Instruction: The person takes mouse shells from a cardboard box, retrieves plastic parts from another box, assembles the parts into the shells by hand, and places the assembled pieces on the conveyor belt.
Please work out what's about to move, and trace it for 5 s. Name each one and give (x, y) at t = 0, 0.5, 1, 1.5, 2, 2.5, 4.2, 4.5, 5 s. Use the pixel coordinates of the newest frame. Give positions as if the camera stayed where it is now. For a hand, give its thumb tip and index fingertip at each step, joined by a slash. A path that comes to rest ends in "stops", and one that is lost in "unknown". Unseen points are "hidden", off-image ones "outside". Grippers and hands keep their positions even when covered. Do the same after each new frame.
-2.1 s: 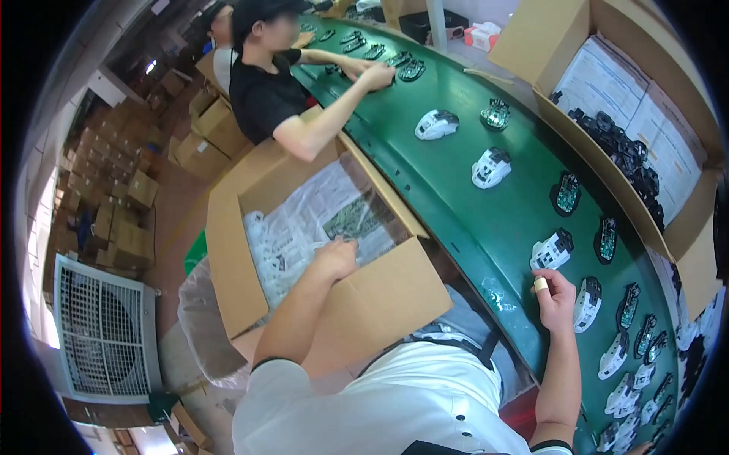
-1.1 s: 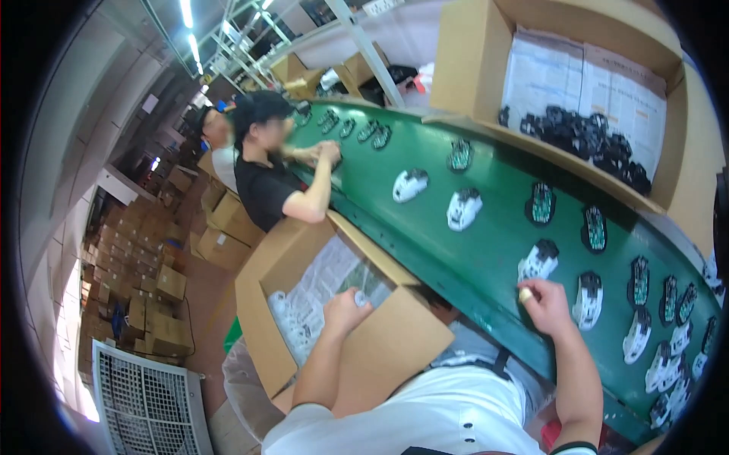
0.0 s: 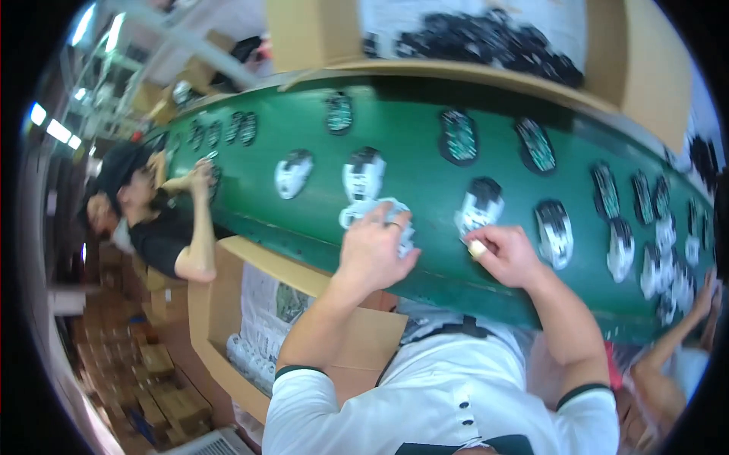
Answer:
stack of white mouse shells: (378, 224) (378, 229) (383, 225) (379, 227) (378, 227) (359, 223) (429, 238) (429, 230) (438, 235)
left hand: (414, 256)/(409, 216) (408, 257)/(403, 221) (408, 258)/(407, 222) (403, 259)/(400, 224) (408, 262)/(403, 226) (401, 251)/(394, 224) (437, 270)/(411, 216) (415, 246)/(397, 210) (428, 262)/(416, 218)
right hand: (474, 249)/(469, 242) (490, 238)/(485, 226) (535, 214)/(538, 195) (656, 243)/(613, 227) (489, 227)/(493, 193) (502, 216)/(495, 208) (463, 259)/(451, 220) (467, 249)/(457, 210) (464, 240)/(461, 201)

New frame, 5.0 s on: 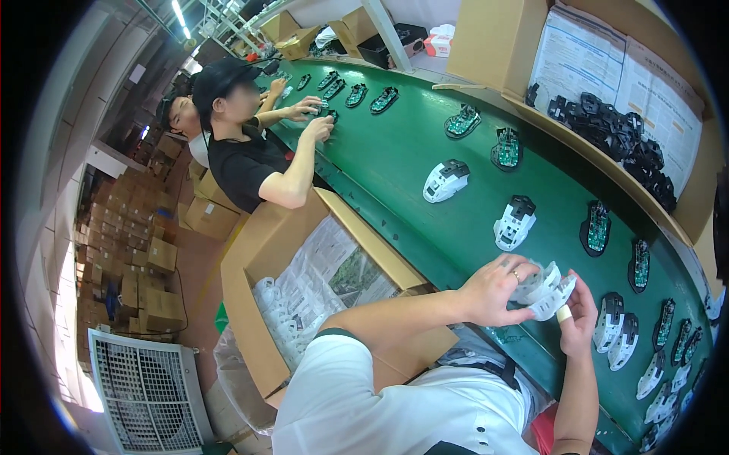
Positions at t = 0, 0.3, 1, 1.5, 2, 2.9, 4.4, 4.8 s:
white mouse shell with black insert: (515, 223) (515, 223) (515, 223) (515, 223) (515, 223) (515, 223) (515, 223) (539, 263)
white mouse shell with black insert: (447, 181) (447, 181) (447, 181) (447, 181) (447, 181) (447, 181) (486, 216) (523, 245)
stack of white mouse shells: (543, 291) (541, 290) (544, 292) (541, 290) (532, 291) (521, 291) hidden hidden
left hand: (525, 311)/(537, 269) (526, 316)/(536, 272) (523, 317)/(542, 276) (524, 303)/(540, 265) (524, 313)/(540, 259) (524, 312)/(537, 265) (507, 243)/(511, 211) (504, 274)/(541, 245)
right hand: (559, 306)/(569, 271) (560, 300)/(566, 267) (541, 311)/(569, 262) (536, 311)/(564, 262) (531, 312)/(556, 267) (509, 321)/(544, 267) (545, 280)/(546, 265) (537, 277)/(552, 247)

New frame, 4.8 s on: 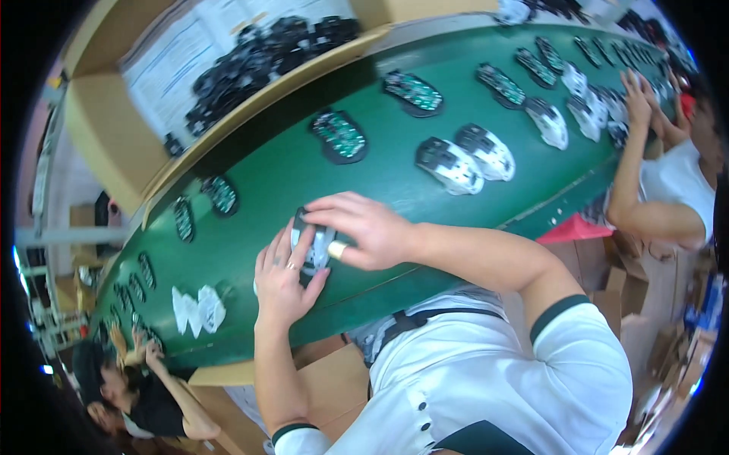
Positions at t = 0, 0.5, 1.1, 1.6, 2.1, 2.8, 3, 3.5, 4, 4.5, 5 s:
white mouse shell with black insert: (449, 166) (449, 166) (449, 166) (449, 166) (519, 135) stops
white mouse shell with black insert: (321, 242) (329, 258) hidden hidden hidden (487, 164) stops
white mouse shell with black insert: (302, 241) (292, 271) (315, 256) (358, 228) (449, 155) (443, 158) stops
white mouse shell with black insert: (486, 152) (486, 152) (486, 152) (486, 152) (539, 127) stops
white mouse shell: (210, 308) (210, 308) (210, 308) (210, 308) (210, 308) (210, 308) (231, 283) (279, 252) (278, 252) (281, 252) (248, 243)
left hand: (324, 271)/(308, 225) (295, 261)/(273, 236) (317, 267)/(290, 233) (331, 278)/(308, 235) (362, 269)/(346, 237) (263, 270)/(235, 250) (245, 291)/(222, 269) (308, 256)/(285, 226) (312, 255)/(291, 225) (312, 254)/(290, 224) (264, 237)/(258, 218)
right hand: (337, 248)/(312, 218) (338, 271)/(314, 247) (343, 271)/(308, 243) (388, 232)/(357, 203) (488, 160)/(465, 111) (398, 245)/(380, 239) (396, 247)/(379, 241) (262, 95)/(251, 82) (275, 78)/(272, 73) (266, 78)/(264, 70) (351, 216)/(339, 206)

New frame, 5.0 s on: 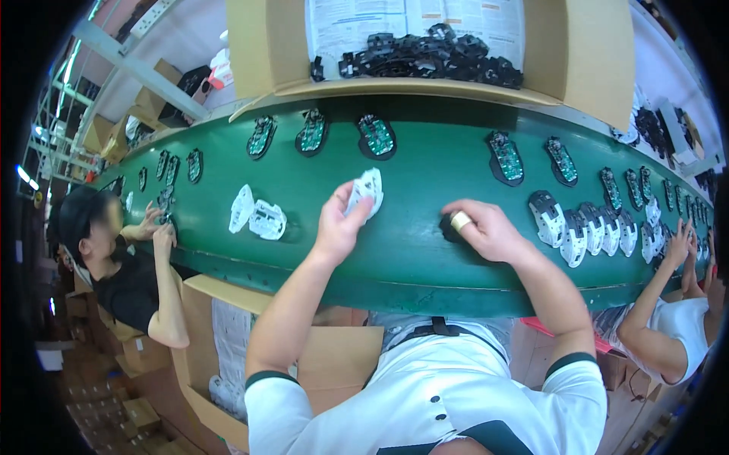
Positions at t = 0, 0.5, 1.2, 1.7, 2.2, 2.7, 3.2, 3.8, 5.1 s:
white mouse shell: (364, 195) (380, 215) (416, 234) (415, 255) (410, 246) (412, 255) (395, 258) (471, 214) (474, 211)
black plastic insert: (451, 226) (463, 210) (428, 232) (435, 245) (426, 248) (414, 258) (401, 263) (467, 197) (473, 197)
left hand: (369, 198)/(365, 180) (384, 214)/(379, 190) (428, 257)/(412, 207) (387, 222)/(402, 209) (422, 267)/(415, 207) (401, 255)/(409, 240) (395, 256)/(395, 252) (346, 215)/(333, 189) (309, 225)/(281, 196)
right hand: (456, 224)/(448, 211) (460, 232)/(461, 197) (431, 254)/(428, 212) (423, 277)/(416, 242) (407, 280)/(405, 247) (413, 264)/(407, 244) (406, 271)/(402, 256) (484, 184)/(489, 165) (401, 193)/(385, 193)

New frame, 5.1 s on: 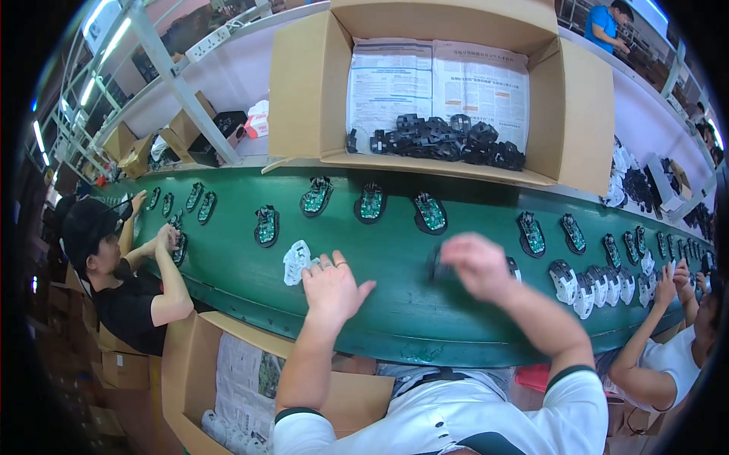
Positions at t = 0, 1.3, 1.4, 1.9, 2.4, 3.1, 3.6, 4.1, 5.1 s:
white mouse shell: (317, 271) (410, 276) (414, 277) (416, 269) (424, 277) (422, 297) (421, 297) (418, 278) (415, 299)
black plastic insert: (436, 265) (471, 277) (473, 279) (467, 265) (458, 271) (454, 290) (450, 290) (438, 284) (429, 303)
left hand: (360, 284)/(334, 253) (404, 276)/(401, 267) (409, 278)/(406, 267) (406, 289)/(402, 256) (416, 299)/(410, 262) (422, 315)/(413, 262) (424, 319)/(416, 278) (412, 294)/(415, 262) (409, 316)/(400, 300)
right hand: (457, 261)/(447, 260) (450, 305)/(449, 263) (450, 304)/(454, 263) (448, 285)/(447, 253) (431, 295)/(435, 257) (428, 295)/(409, 293) (425, 290)/(407, 298) (419, 304)/(420, 273) (410, 313)/(404, 297)

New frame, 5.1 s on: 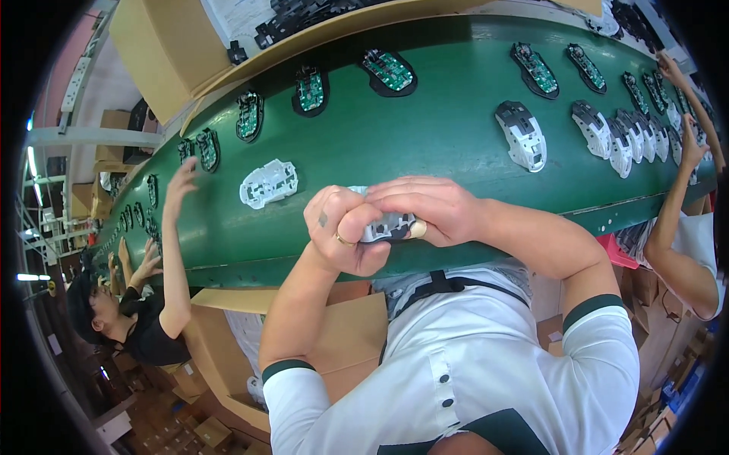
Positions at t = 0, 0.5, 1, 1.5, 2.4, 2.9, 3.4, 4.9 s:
white mouse shell: (382, 221) (376, 224) (385, 183) (392, 171) (542, 147) (542, 147) (542, 147) hidden
white mouse shell: (269, 183) (269, 183) (269, 183) (269, 183) (269, 183) (269, 183) (269, 183) (315, 152)
black plastic insert: (398, 230) (383, 231) (381, 187) (372, 163) (537, 129) (537, 129) (537, 129) hidden
left hand: (391, 235)/(374, 212) (375, 232)/(369, 215) (385, 204)/(378, 176) (393, 207)/(386, 184) (369, 193)/(368, 188) (345, 259)/(342, 238) (296, 307)/(279, 300) (338, 175)/(305, 141)
right hand: (397, 223)/(379, 206) (389, 238)/(372, 204) (398, 199)/(386, 163) (406, 159)/(395, 131) (375, 177)/(375, 176) (401, 155)/(391, 149) (427, 156)/(420, 148) (351, 4)/(356, 0)

